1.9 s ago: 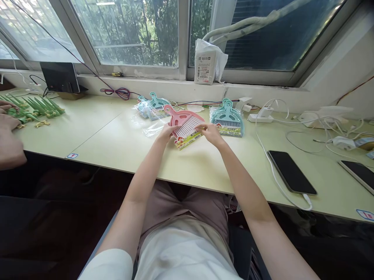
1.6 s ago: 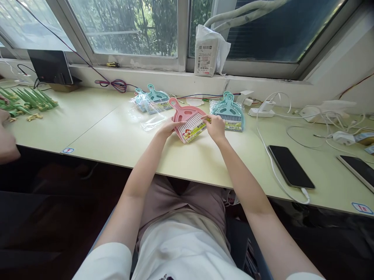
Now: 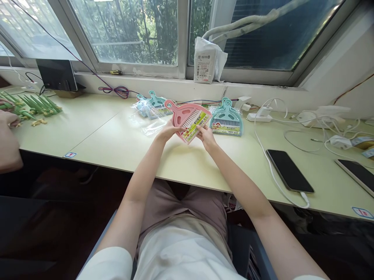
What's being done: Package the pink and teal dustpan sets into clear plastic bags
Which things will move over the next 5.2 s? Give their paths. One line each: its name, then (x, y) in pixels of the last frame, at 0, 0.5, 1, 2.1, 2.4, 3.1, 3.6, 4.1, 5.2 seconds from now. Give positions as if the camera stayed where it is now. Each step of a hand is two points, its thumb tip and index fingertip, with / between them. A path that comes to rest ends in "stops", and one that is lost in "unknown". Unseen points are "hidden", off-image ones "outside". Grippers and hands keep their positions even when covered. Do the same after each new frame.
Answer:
pink dustpan and brush set: (189, 121) (188, 120) hidden (178, 131) stops
colorful paper label card: (195, 126) (194, 126) hidden (182, 136) stops
bagged teal dustpan sets: (226, 119) (226, 119) (226, 119) (226, 115) (226, 116) (229, 114) (224, 112) (231, 111) (232, 111)
right hand: (196, 126)/(197, 124) (196, 124)/(196, 124) (223, 131)/(221, 125) (226, 124)/(235, 119) (229, 127)/(242, 120) (240, 124)/(244, 124) (235, 120)/(237, 121) (233, 123)/(241, 122) (232, 122)/(244, 121)

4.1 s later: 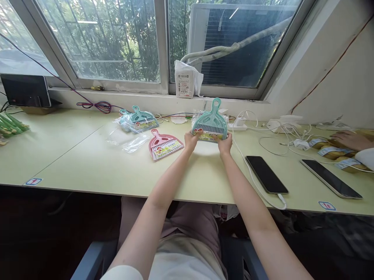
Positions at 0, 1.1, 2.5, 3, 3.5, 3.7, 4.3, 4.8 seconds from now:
left hand: (202, 131)/(200, 133) (205, 133)/(199, 131) (197, 131)/(193, 129) (194, 130)/(194, 131) unknown
right hand: (214, 134)/(222, 133) (214, 134)/(224, 132) (217, 132)/(217, 129) (217, 134)/(218, 130) (221, 134)/(221, 130) (222, 135)/(222, 131) (215, 133)/(222, 133) (215, 134)/(221, 132)

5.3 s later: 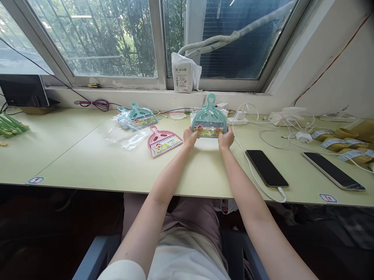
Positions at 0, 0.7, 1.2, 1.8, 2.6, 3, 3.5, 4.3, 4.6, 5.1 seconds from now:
left hand: (203, 127)/(199, 130) (200, 126)/(198, 128) (197, 124)/(197, 130) (197, 125)/(198, 131) (189, 125)/(191, 130) (194, 126)/(194, 128) (195, 133)/(189, 125) (197, 134)/(200, 132) (202, 137)/(202, 137) (198, 137)/(200, 138)
right hand: (218, 128)/(222, 126) (222, 126)/(220, 128) (223, 127)/(221, 127) (223, 128)/(223, 127) (211, 129)/(216, 126) (213, 133)/(219, 128) (217, 136)/(223, 128) (206, 138)/(202, 134) stops

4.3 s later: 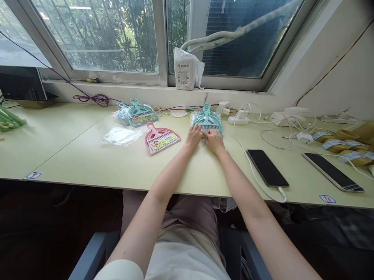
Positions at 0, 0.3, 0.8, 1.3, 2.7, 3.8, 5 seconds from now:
left hand: (198, 132)/(201, 130) (203, 135)/(203, 135) (199, 135)/(201, 136) (194, 135)/(195, 137) (204, 137)/(210, 131) (197, 133)/(200, 126) (199, 136)/(206, 130)
right hand: (207, 137)/(203, 132) (208, 137)/(203, 132) (210, 136)/(205, 132) (213, 134)/(210, 132) (214, 134)/(209, 125) (221, 135)/(218, 128) (214, 136)/(208, 127)

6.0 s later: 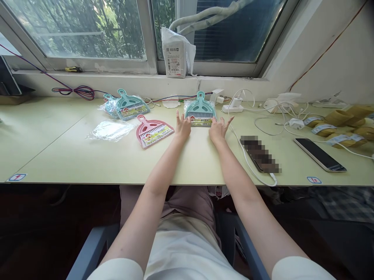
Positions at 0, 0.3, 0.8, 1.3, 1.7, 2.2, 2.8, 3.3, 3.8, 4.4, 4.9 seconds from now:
pink dustpan and brush set: (153, 131) (153, 131) (153, 131) (153, 131) (153, 131) (153, 131) (153, 131) (153, 131) (153, 131) (163, 130) (162, 128)
colorful paper label card: (156, 136) (156, 136) (156, 136) (156, 136) (156, 136) (156, 136) (156, 136) (156, 136) (156, 136) (165, 135) (164, 136)
left hand: (189, 125)/(192, 121) (188, 124)/(191, 122) (188, 124)/(191, 121) (188, 127)/(191, 121) (189, 124)/(194, 118) (195, 129)/(200, 117) (193, 127)/(197, 118) (175, 116)/(173, 106) (127, 136)/(126, 146) (154, 130)/(153, 132) (159, 130)/(151, 121)
right hand: (216, 125)/(214, 118) (216, 124)/(215, 118) (217, 125)/(216, 118) (216, 127)/(214, 120) (216, 124)/(211, 113) (209, 127)/(202, 117) (210, 126)/(204, 116) (205, 125)/(197, 119) (171, 137)/(167, 133) (168, 137)/(166, 132) (166, 136)/(164, 129)

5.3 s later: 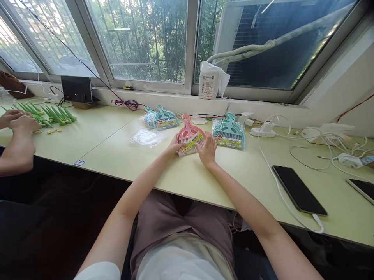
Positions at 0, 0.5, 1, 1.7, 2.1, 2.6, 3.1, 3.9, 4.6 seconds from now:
empty clear plastic bag: (147, 138) (147, 138) (147, 138) (147, 138) (147, 138) (147, 138) (147, 138) (154, 121) (166, 135)
left hand: (189, 145)/(186, 133) (190, 146)/(186, 132) (187, 141)/(184, 133) (184, 138)/(178, 134) unknown
right hand: (199, 143)/(202, 131) (200, 143)/(207, 133) (198, 144)/(206, 136) (193, 143)/(195, 140) (197, 140)/(198, 140) stops

